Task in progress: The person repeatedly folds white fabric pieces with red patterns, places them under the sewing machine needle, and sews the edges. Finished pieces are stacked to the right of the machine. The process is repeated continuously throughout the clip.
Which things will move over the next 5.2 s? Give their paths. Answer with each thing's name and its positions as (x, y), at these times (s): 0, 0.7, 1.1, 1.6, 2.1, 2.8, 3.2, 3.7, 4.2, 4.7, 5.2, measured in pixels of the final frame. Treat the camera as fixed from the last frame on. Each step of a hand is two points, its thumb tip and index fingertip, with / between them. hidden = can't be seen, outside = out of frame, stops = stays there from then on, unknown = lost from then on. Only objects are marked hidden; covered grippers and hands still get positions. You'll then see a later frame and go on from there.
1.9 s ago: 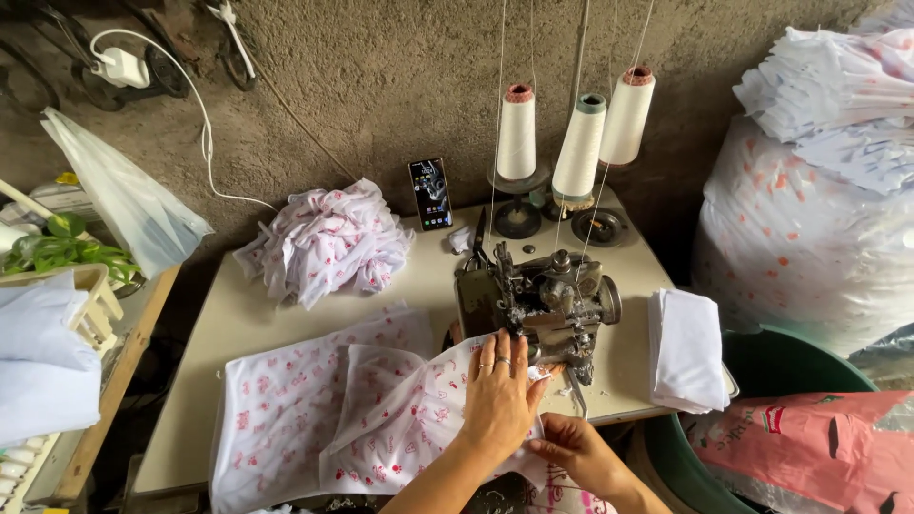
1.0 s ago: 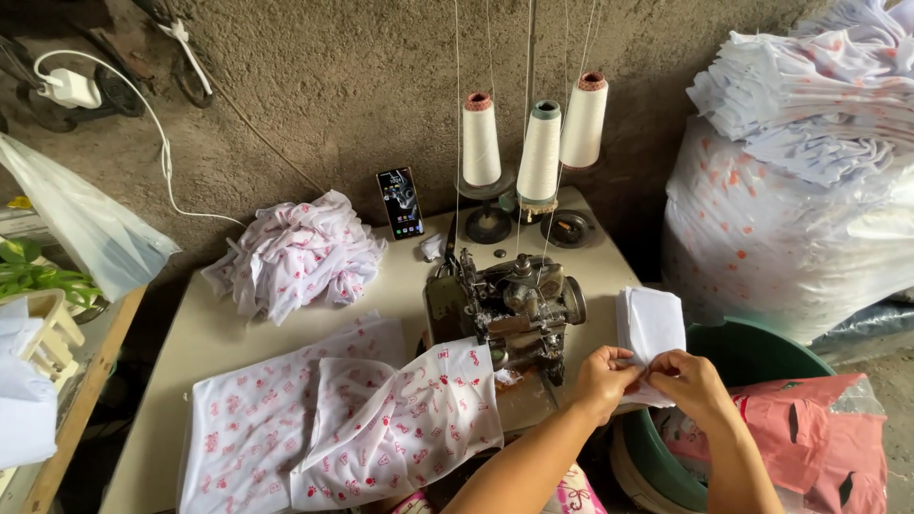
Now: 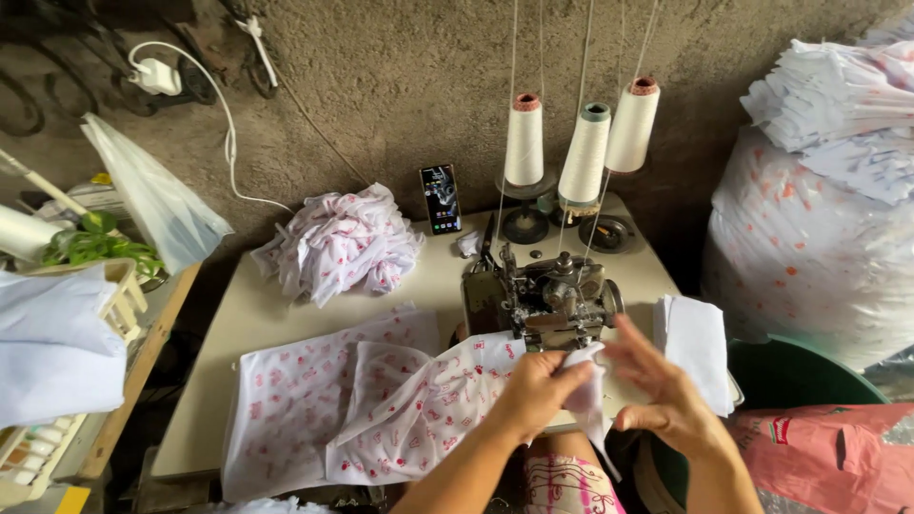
white fabric piece with red print: (421, 410) (421, 410) (421, 410) (421, 410) (421, 410) (421, 410) (409, 400) (409, 396) (407, 398) (414, 385) (422, 380)
plain white fabric strip: (588, 395) (512, 396) (532, 396) (503, 373) (517, 388) (519, 413) (524, 450) (522, 406) (511, 383) (512, 364) (504, 326)
left hand: (590, 372)/(593, 382) (473, 340)/(468, 342) (486, 333)/(486, 348) (458, 319)/(457, 309) (493, 323)/(491, 318) (500, 338)/(495, 325) (540, 379)/(519, 342) (506, 379)/(529, 358) (504, 370)/(524, 353) (522, 373)/(525, 348) (519, 372)/(525, 353)
right hand: (622, 422)/(622, 321) (560, 420)/(550, 415) (568, 463)/(532, 441) (545, 444)/(551, 452) (543, 462)/(538, 467) (534, 491)/(527, 472) (533, 493)/(528, 490) (529, 468)/(533, 474) (538, 385)/(523, 369) (541, 379)/(525, 368) (540, 373)/(528, 365)

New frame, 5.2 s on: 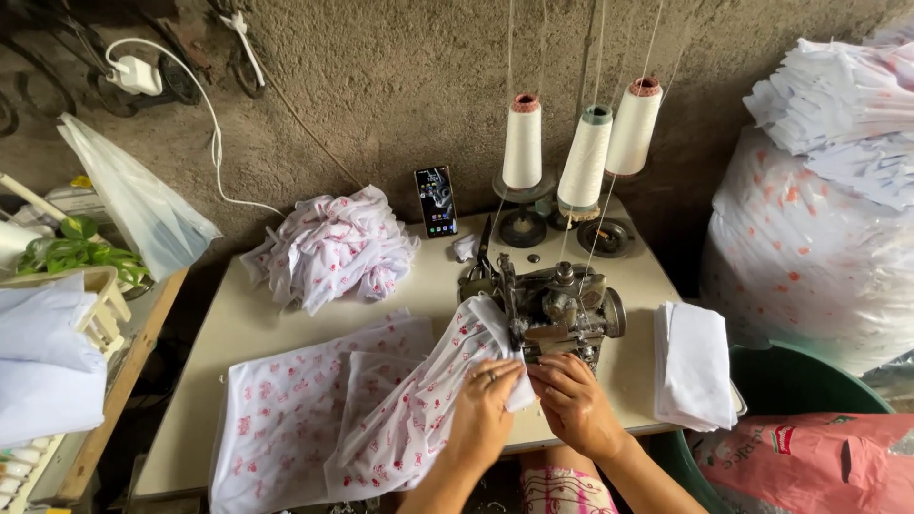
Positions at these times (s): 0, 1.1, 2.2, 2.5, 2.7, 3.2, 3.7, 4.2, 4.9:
white fabric piece with red print: (411, 411) (399, 403) (427, 420) (441, 429) (461, 456) (297, 189) (312, 227) hidden hidden
white fabric piece with red print: (288, 417) (288, 417) (288, 417) (288, 417) (288, 417) (288, 417) (317, 415) stops
plain white fabric strip: (500, 340) (475, 306) (562, 387) hidden hidden hidden hidden hidden hidden
left hand: (516, 385)/(522, 365) (514, 365)/(516, 355) (558, 395)/(564, 386) (398, 410)/(402, 395) (484, 499)/(484, 420) (367, 317)/(338, 299) (421, 440)/(418, 440) (426, 454)/(422, 439) (370, 420)/(370, 416)
right hand: (538, 387)/(526, 379) (554, 443)/(549, 407) (485, 445)/(489, 454) (476, 452)/(463, 456) (464, 460)/(473, 471) (468, 469)/(460, 441) (451, 442)/(446, 432) (448, 444)/(442, 444) (445, 444)/(447, 443)

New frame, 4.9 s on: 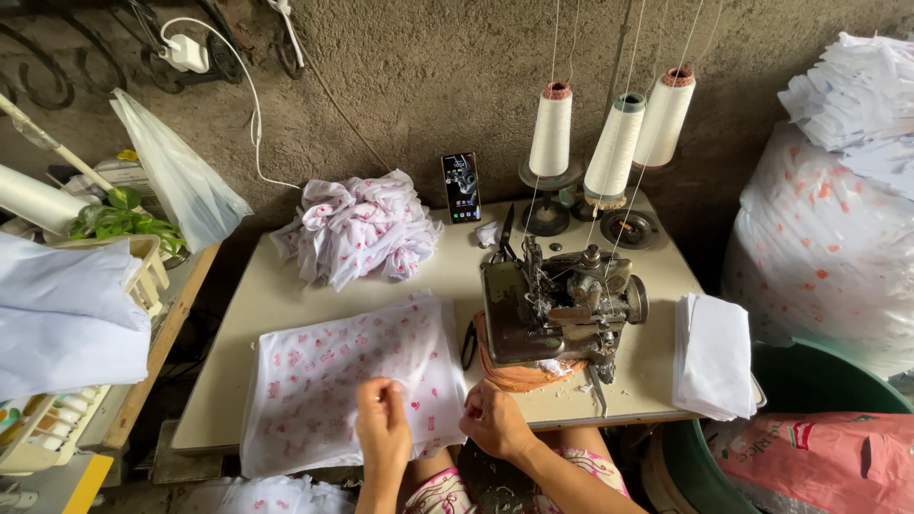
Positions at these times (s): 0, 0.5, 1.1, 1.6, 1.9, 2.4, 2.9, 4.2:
white fabric piece with red print: (357, 378) (377, 419) (480, 390) (445, 380) (451, 377) (483, 391) stops
plain white fabric strip: (715, 354) (715, 354) (715, 354) (715, 354) (715, 354) (714, 342) (713, 341) (550, 380)
left hand: (398, 390)/(398, 386) (316, 457)/(321, 447) (502, 286)/(501, 288) (552, 376)/(539, 341) (568, 367)/(549, 330) (640, 396)/(644, 382) (693, 380)/(684, 364) (485, 360)/(491, 376)
right hand: (467, 419)/(469, 418) (440, 374)/(428, 370) (555, 466)/(507, 439) (524, 435)/(516, 444) (537, 429)/(527, 434) (693, 390)/(696, 394) (713, 388)/(709, 393) (601, 356)/(590, 340)

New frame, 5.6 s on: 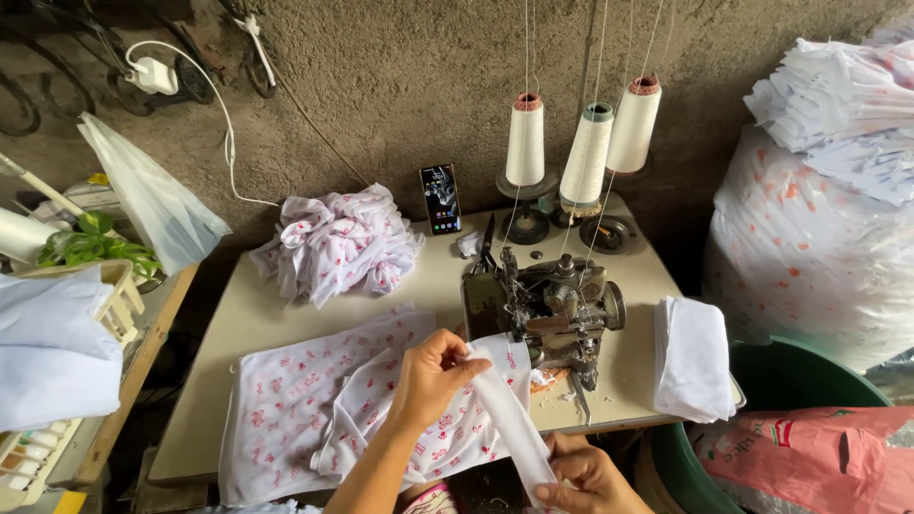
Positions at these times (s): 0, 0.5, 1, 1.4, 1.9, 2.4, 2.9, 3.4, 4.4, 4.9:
white fabric piece with red print: (440, 424) (440, 424) (440, 424) (440, 424) (405, 427) (420, 414) (425, 403) (421, 400) (414, 389) (406, 401)
plain white fabric strip: (511, 424) (514, 405) (526, 421) (522, 423) (528, 445) (530, 410) (522, 382) (509, 341) (491, 305) (483, 300)
left hand: (487, 365)/(464, 367) (477, 334)/(475, 330) (507, 344)/(496, 332) (506, 349)/(504, 353) (533, 375)/(526, 342) (528, 394)/(530, 368) (520, 395)/(525, 369) (520, 390)/(524, 368) (520, 369)/(523, 360) (516, 353)/(517, 349)
right hand: (532, 490)/(539, 502) (549, 464)/(560, 485) (544, 478)/(579, 501) (532, 487)/(536, 443) (534, 477)/(529, 471) (540, 382)/(526, 374) (540, 377)/(529, 360) (541, 376)/(529, 359) (543, 376)/(530, 367) (547, 412)/(544, 386)

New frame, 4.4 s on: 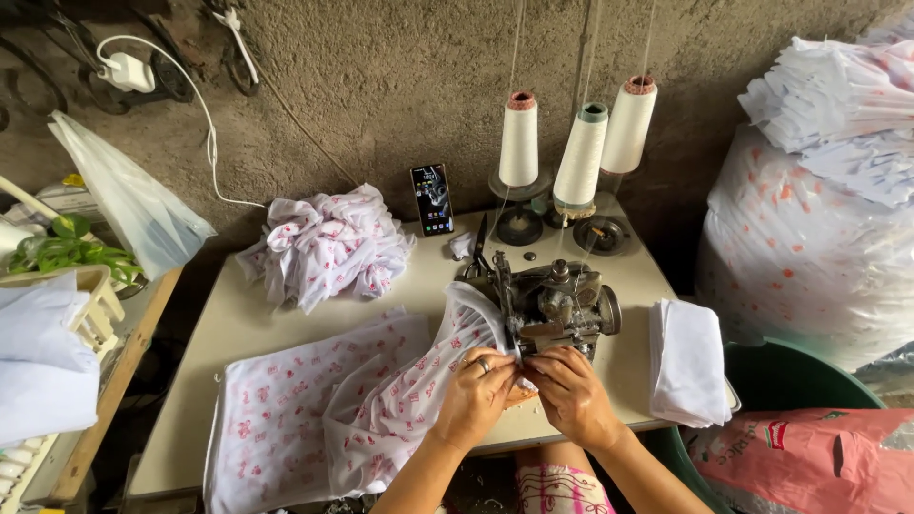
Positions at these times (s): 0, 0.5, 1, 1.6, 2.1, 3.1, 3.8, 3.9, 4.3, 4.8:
white fabric piece with red print: (403, 400) (390, 417) (384, 428) (411, 419) (358, 433) (445, 438) (414, 437) (414, 439) (435, 450) (435, 450)
plain white fabric strip: (483, 307) (474, 302) (337, 438) (348, 431) (346, 436) (351, 426) (349, 445) stops
left hand: (513, 373)/(516, 363) (509, 356)/(510, 352) (483, 356)/(484, 361) (391, 355)/(383, 337) (462, 418)/(459, 422) (508, 354)/(485, 339) (543, 383)/(523, 348) (550, 393)/(538, 360) (642, 396)/(643, 388) (673, 388)/(669, 378)
right hand: (537, 379)/(524, 371) (541, 418)/(537, 390) (517, 424)/(511, 421) (490, 439)/(481, 433) (461, 437)/(448, 400) (497, 435)/(490, 436) (575, 418)/(568, 408) (640, 398)/(639, 393) (679, 393)/(681, 399) (691, 391)/(690, 400)

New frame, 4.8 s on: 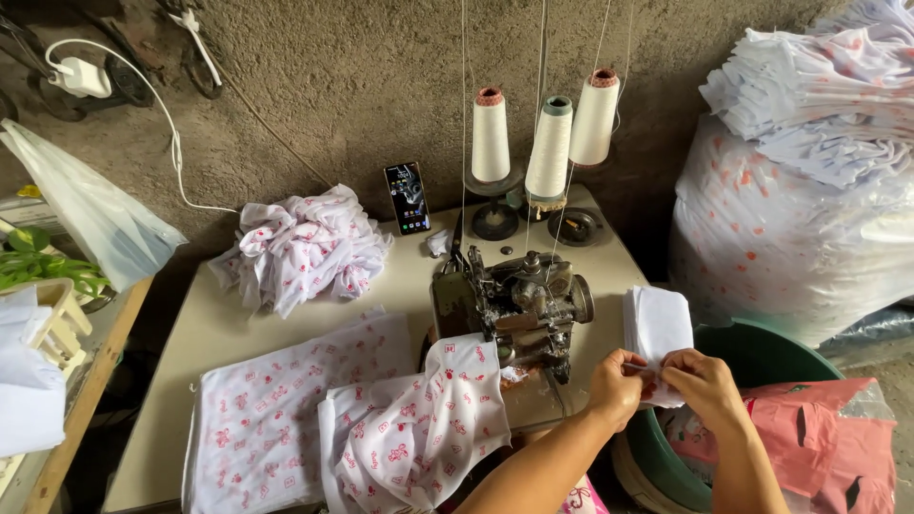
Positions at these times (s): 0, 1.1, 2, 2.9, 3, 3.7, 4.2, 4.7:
white fabric piece with red print: (414, 428) (414, 428) (414, 428) (414, 428) (414, 428) (414, 428) (414, 428) (374, 463)
plain white fabric strip: (660, 331) (719, 329) (536, 399) (486, 422) (478, 412) (493, 409) (499, 422) (508, 460)
left hand: (651, 374)/(647, 365) (626, 367)/(640, 367) (507, 356)/(513, 365) (462, 363)/(446, 364) (448, 352)/(447, 341) (471, 330)/(470, 320) (471, 344)/(468, 329) (522, 380)/(500, 342)
right hand: (667, 376)/(667, 384) (772, 358)/(767, 351) (555, 410)/(554, 413) (514, 494)/(530, 499) (514, 472)/(516, 485) (523, 474)/(525, 492) (517, 490)/(538, 499) (520, 488)/(524, 476)

